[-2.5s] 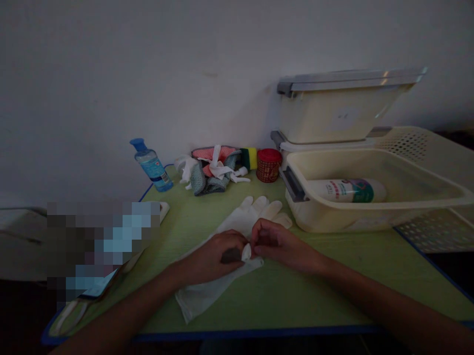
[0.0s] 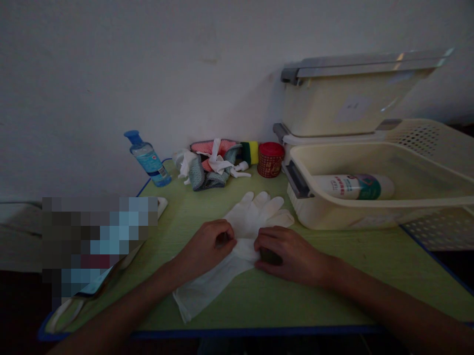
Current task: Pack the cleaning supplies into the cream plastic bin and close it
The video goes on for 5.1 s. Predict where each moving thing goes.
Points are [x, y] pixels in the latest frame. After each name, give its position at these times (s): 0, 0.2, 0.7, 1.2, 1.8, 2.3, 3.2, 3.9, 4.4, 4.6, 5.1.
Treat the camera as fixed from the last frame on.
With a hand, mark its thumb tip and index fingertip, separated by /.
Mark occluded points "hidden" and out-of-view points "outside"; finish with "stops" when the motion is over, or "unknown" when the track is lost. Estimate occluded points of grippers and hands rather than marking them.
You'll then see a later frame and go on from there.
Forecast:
left hand: [232, 240]/[232, 245] [231, 240]/[232, 244] [231, 243]/[234, 246] [232, 244]/[237, 225] [233, 244]/[232, 230] [234, 244]/[233, 244] [239, 240]/[240, 244] stops
right hand: [258, 263]/[256, 256] [258, 263]/[257, 256] [259, 263]/[262, 262] [259, 267]/[266, 265] [263, 236]/[261, 243] [263, 242]/[257, 246] [254, 235]/[250, 241] [255, 237]/[260, 243] [255, 242]/[259, 241] [255, 242]/[260, 241] [261, 243]/[255, 248]

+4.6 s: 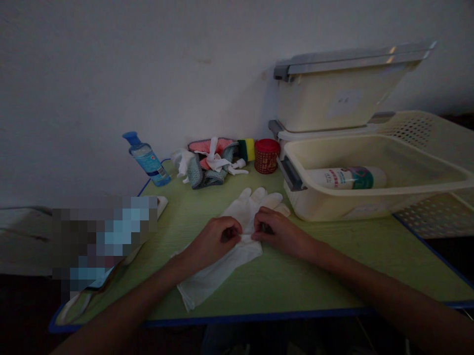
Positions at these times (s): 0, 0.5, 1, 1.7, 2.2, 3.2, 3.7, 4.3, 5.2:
left hand: [239, 236]/[241, 238] [239, 236]/[241, 238] [239, 237]/[240, 238] [239, 238]/[252, 237] [242, 237]/[258, 238] [244, 238]/[259, 239] [242, 241]/[254, 245] [257, 186]/[263, 186] [265, 188]/[267, 190]
right hand: [254, 235]/[258, 234] [258, 235]/[253, 240] [260, 242]/[254, 242] [258, 244]/[256, 231] [269, 228]/[266, 231] [279, 218]/[274, 221] [258, 254]/[253, 250] [259, 261]/[254, 260] [257, 261]/[256, 260]

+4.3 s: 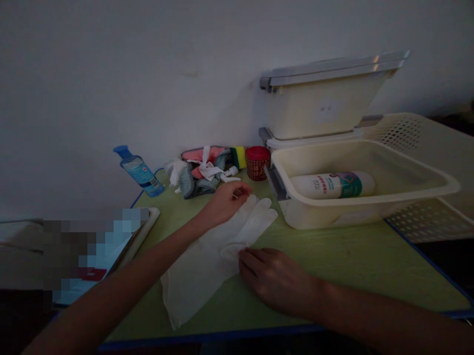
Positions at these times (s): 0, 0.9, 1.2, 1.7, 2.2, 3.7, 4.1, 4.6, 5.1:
left hand: [245, 196]/[251, 195] [256, 196]/[258, 197] [257, 199]/[259, 198] [253, 196]/[256, 197] [255, 193]/[257, 196] unknown

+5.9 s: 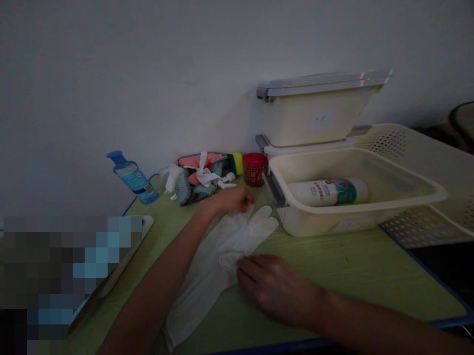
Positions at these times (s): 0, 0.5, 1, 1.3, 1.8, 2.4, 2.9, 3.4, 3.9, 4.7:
pair of white rubber gloves: [218, 261] [216, 263] [217, 265] [216, 263] [215, 262] [214, 263] [214, 264] [214, 265] [211, 263] [204, 277]
left hand: [242, 207]/[246, 213] [240, 213]/[249, 213] [241, 236]/[246, 215] [236, 232]/[235, 207] [180, 261]/[175, 263] [166, 282]/[153, 291] [165, 284]/[167, 274] outside/[199, 305] [178, 354]/[202, 307] outside/[170, 330]
right hand: [244, 284]/[242, 282] [246, 286]/[243, 284] [245, 284]/[244, 284] [246, 284]/[244, 284] [247, 283]/[242, 282] [247, 282]/[241, 281] [247, 282]/[235, 273] [237, 289]/[229, 268] [231, 283]/[229, 269] [233, 295]/[220, 279]

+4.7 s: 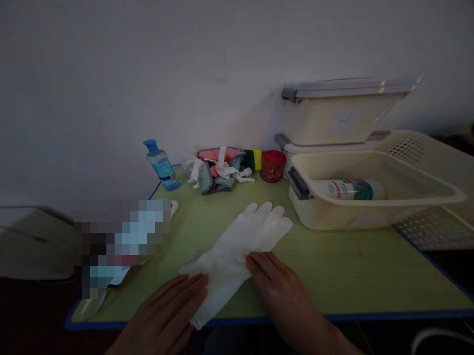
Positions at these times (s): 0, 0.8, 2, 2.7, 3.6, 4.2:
pair of white rubber gloves: [232, 255] [255, 243] [260, 237] [259, 237] [262, 239] [262, 231]
left hand: [185, 313]/[210, 291] [241, 237]/[252, 227] [290, 213]/[284, 209] [290, 220]/[286, 213] [290, 218]/[286, 201] [256, 266]/[264, 232]
right hand: [257, 274]/[245, 260] [256, 280]/[243, 277] [275, 265]/[268, 254] [280, 271]/[260, 258] [273, 274]/[265, 258] [264, 264]/[259, 264]

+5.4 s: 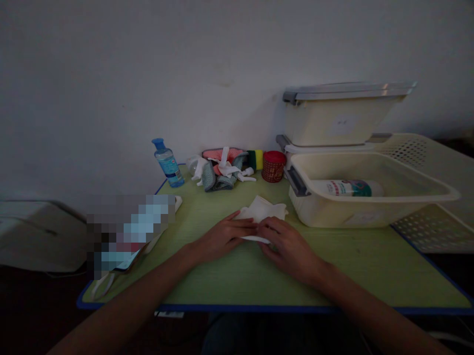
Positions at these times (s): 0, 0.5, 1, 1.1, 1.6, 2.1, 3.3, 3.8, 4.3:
pair of white rubber gloves: [258, 219] [251, 220] [260, 240] [258, 241] [250, 222] stops
left hand: [246, 237]/[261, 234] [238, 211]/[242, 209] [244, 213]/[240, 215] [245, 214]/[241, 213] [240, 201]/[237, 194] [262, 252]/[267, 246] [260, 249]/[260, 251] [263, 241]/[261, 247] [262, 245]/[261, 251]
right hand: [262, 243]/[255, 239] [266, 210]/[263, 212] [277, 204]/[277, 208] [269, 207]/[271, 211] [262, 202]/[262, 203] [262, 203]/[259, 198] [267, 220]/[271, 213] stops

